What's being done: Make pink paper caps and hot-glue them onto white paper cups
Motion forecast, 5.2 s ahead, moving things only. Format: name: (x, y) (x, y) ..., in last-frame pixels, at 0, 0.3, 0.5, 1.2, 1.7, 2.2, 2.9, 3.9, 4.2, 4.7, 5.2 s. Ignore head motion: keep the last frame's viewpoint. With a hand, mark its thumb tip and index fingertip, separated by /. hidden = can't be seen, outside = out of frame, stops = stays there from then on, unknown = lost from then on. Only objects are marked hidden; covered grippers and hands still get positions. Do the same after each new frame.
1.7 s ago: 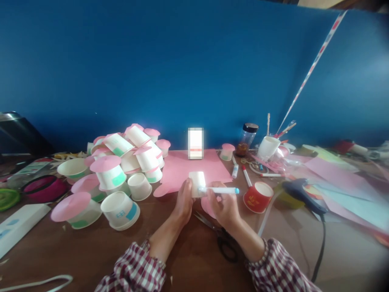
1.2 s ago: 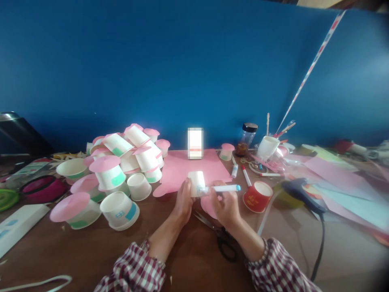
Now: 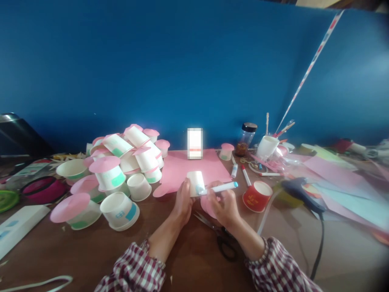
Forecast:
right hand: (209, 190)/(207, 192) (209, 189)/(207, 193) (212, 187)/(208, 189) (209, 190)/(207, 194) (210, 189)/(208, 193) (215, 185)/(213, 191) (218, 184)/(216, 188) (211, 187)/(209, 189) stops

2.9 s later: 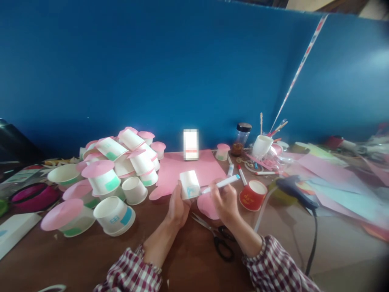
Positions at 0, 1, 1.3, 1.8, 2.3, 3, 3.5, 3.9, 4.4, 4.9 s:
right hand: (213, 184)/(211, 189) (206, 188)/(204, 190) (206, 187)/(205, 190) (207, 186)/(205, 189) (206, 187)/(204, 190) stops

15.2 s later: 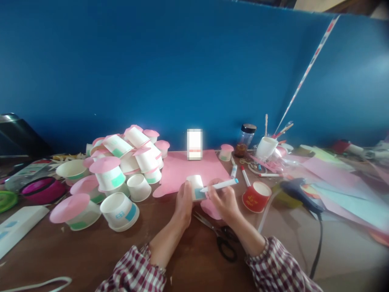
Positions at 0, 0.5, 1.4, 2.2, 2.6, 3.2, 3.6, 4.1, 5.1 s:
right hand: (209, 188)/(208, 191) (208, 188)/(207, 192) (211, 185)/(209, 189) (210, 186)/(209, 189) (212, 185)/(210, 188) (216, 181)/(215, 184) (214, 183)/(213, 185) (213, 183)/(211, 187) (212, 185)/(210, 187)

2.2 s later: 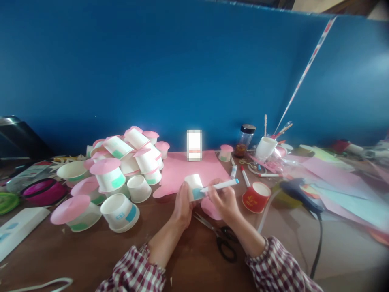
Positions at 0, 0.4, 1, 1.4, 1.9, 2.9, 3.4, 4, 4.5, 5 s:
right hand: (210, 187)/(209, 190) (211, 186)/(210, 189) (215, 181)/(215, 184) (213, 183)/(212, 186) (212, 184)/(210, 187) stops

